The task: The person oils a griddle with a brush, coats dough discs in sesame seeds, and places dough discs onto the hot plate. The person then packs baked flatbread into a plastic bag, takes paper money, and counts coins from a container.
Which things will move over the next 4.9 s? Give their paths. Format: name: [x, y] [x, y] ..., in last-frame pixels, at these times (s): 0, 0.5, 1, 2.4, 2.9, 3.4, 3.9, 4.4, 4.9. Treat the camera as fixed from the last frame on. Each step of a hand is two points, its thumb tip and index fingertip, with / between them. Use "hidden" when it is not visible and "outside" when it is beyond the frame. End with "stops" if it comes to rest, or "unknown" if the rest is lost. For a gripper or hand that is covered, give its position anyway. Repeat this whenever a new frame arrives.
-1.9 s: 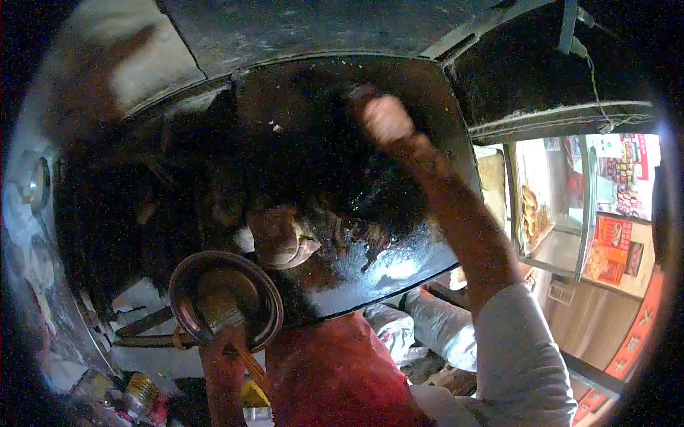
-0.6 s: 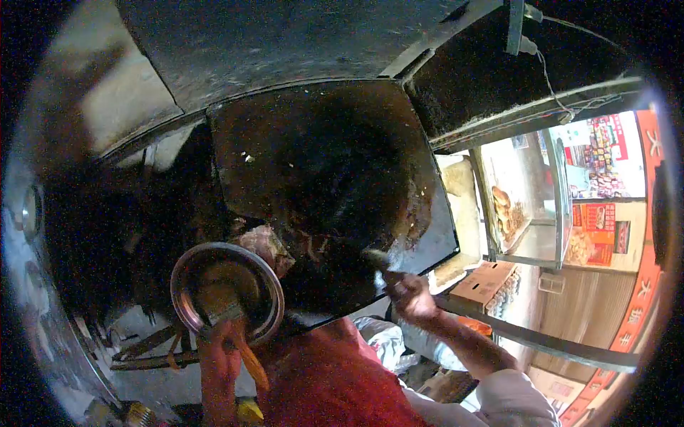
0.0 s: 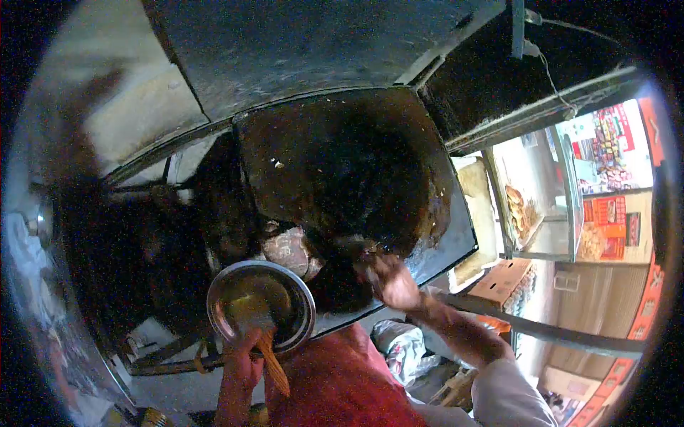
steel bowl of oil: [261, 309] [255, 349] [247, 419] [33, 304] stops
orange-handled brush: [265, 347] [261, 370] [262, 412] [44, 310] [46, 303] [46, 303] [46, 303] [46, 303] hidden
dark brown-handled brush: [361, 254] [415, 252] [282, 406] [37, 298] [42, 295] [42, 295] [42, 295] [42, 295] hidden
round dough disc: hidden hidden hidden hidden [67, 337] [68, 335] [86, 353] [82, 361] outside
left hand: [257, 339]/[253, 326] [249, 363]/[247, 347] [252, 421]/[250, 407] [36, 316]/[40, 309] [39, 310]/[48, 313] [65, 337]/[61, 328] [85, 358]/[77, 350] [80, 366]/[74, 352] outside
right hand: [372, 279]/[360, 265] [417, 270]/[418, 260] outside [177, 402]/[177, 392] [171, 398]/[172, 389] [175, 398]/[175, 389] [198, 401]/[198, 392] [181, 411]/[183, 403] outside

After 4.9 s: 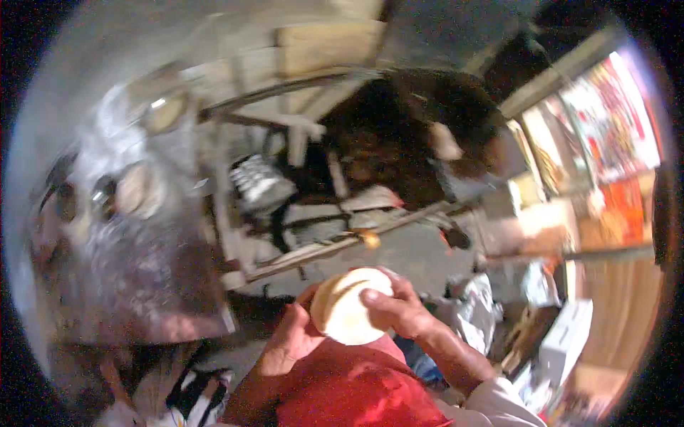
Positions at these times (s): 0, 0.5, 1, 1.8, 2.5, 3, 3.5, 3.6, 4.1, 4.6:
round dough disc: [358, 313] [483, 257] [485, 204] [488, 148] stops
round dough disc: hidden hidden hidden [508, 162] [477, 112] stops
round dough disc: hidden hidden hidden hidden [461, 182] [447, 128] [435, 107] stops
round dough disc: hidden hidden hidden hidden hidden [427, 155] [456, 153] [453, 125] [439, 90] [439, 90]
round dough disc: hidden hidden hidden hidden hidden hidden hidden [451, 170] [456, 166] [457, 91]
left hand: [299, 303]/[333, 284] [476, 235]/[477, 237] [476, 187]/[472, 192] [479, 177]/[475, 183] [465, 151]/[460, 157] [442, 126]/[434, 133] [453, 127]/[457, 134] [454, 129]/[455, 137] [464, 124]/[462, 130] [458, 124]/[455, 131]
right hand: [364, 296]/[354, 276] [506, 243]/[502, 220] [502, 188]/[505, 179] [501, 165]/[493, 160] [478, 155]/[471, 147] [468, 109]/[465, 106] [471, 122]/[468, 115] [473, 100]/[470, 97] [473, 132]/[469, 125] [483, 101]/[479, 105]

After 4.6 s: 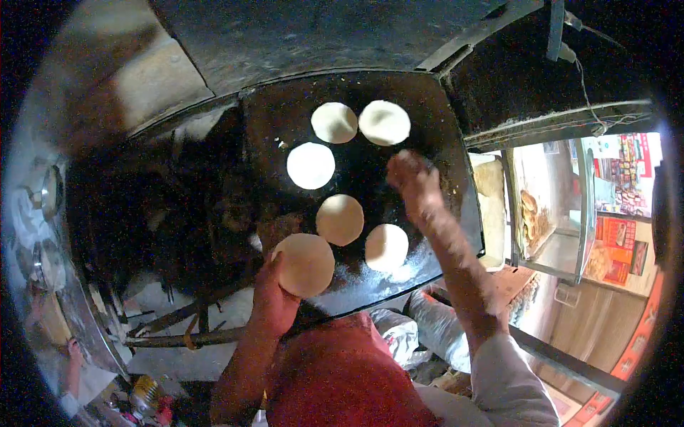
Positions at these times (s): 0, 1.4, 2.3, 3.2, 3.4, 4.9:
round dough disc: [386, 248] [392, 245] [342, 232] stops
round dough disc: [340, 219] [337, 204] [329, 190] [316, 191] stops
round dough disc: [303, 265] [427, 134] [403, 131] [403, 140] [404, 139] [413, 126]
left hand: [275, 254]/[292, 244] [327, 196]/[323, 146] [331, 187]/[315, 152] [335, 227]/[330, 193] [338, 206]/[329, 167] [279, 390]/[271, 384]
right hand: [404, 156]/[396, 159] [384, 282]/[397, 255] [387, 139]/[402, 118] [362, 242]/[374, 210] [385, 180]/[410, 151] [383, 323]/[386, 318]

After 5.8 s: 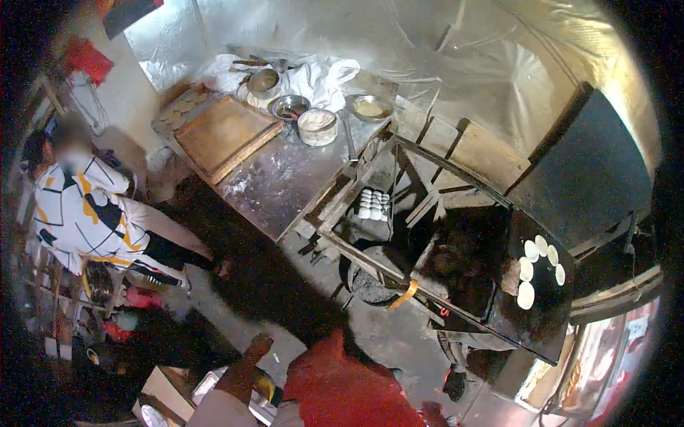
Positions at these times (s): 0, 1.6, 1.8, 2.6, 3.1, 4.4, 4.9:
left hand: [274, 341]/[271, 336] [292, 320]/[292, 317] [296, 321]/[294, 318] [374, 324]/[369, 322] [334, 302]/[338, 300] [418, 411]/[417, 414] [420, 397]/[415, 395]
right hand: [418, 412]/[421, 407] [393, 383]/[393, 383] [391, 402]/[390, 405] outside [335, 422]/[330, 423] outside outside

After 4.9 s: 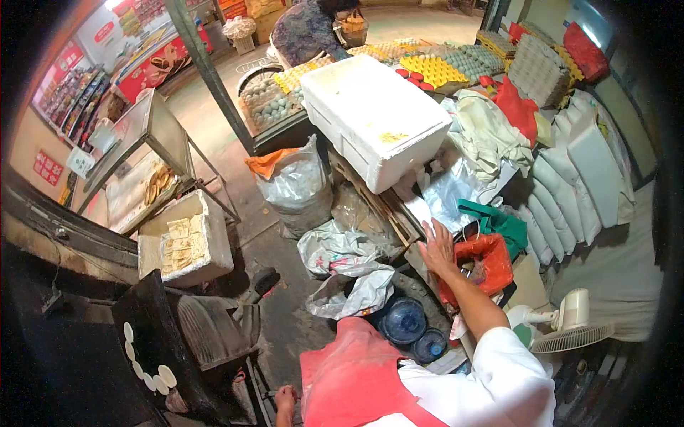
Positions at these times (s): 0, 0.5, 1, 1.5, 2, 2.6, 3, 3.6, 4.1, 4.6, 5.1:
pale pink hand towel: [477, 312] [477, 312] [477, 312] [477, 312] [477, 312] [476, 309] [472, 306] [430, 387] outside outside outside
left hand: [289, 386]/[292, 387] [285, 367]/[287, 370] [279, 370]/[282, 372] [289, 361]/[292, 364] [287, 394]/[289, 395] [316, 425]/[317, 426] [343, 421]/[344, 421] [330, 426]/[337, 420] outside outside outside
right hand: [422, 245]/[429, 223] [418, 232]/[424, 208] [418, 230]/[423, 206] [418, 230]/[423, 207] [385, 337]/[391, 317] [483, 306]/[480, 309] [484, 306]/[482, 308] [422, 408]/[425, 390] outside outside outside

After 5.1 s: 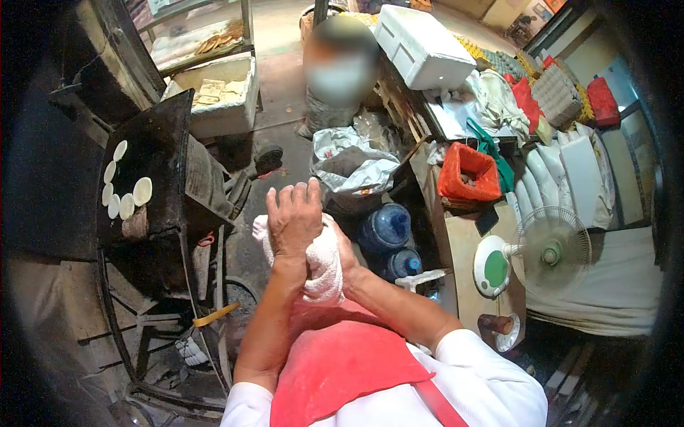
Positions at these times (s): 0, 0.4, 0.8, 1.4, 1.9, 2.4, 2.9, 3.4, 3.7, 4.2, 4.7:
pale pink hand towel: [313, 262] [268, 271] [327, 263] [324, 258] [323, 263] [395, 255] [488, 217] hidden hidden hidden hidden
left hand: [311, 200]/[311, 180] [340, 201]/[339, 171] [287, 230]/[317, 205] [311, 268]/[308, 257] [315, 275]/[307, 246] [339, 254]/[338, 243] [341, 245]/[337, 243] [290, 250]/[292, 256] [280, 203]/[280, 210] [323, 155]/[321, 159] [446, 105]/[445, 111]
right hand: [320, 216]/[299, 216] [295, 255]/[281, 254] [331, 233]/[320, 224] [323, 238]/[311, 236] [329, 283]/[318, 259] [385, 259]/[380, 248] [480, 236]/[481, 236] [449, 130]/[451, 129] [454, 123]/[460, 126] [455, 107]/[455, 111] [442, 114]/[440, 114]

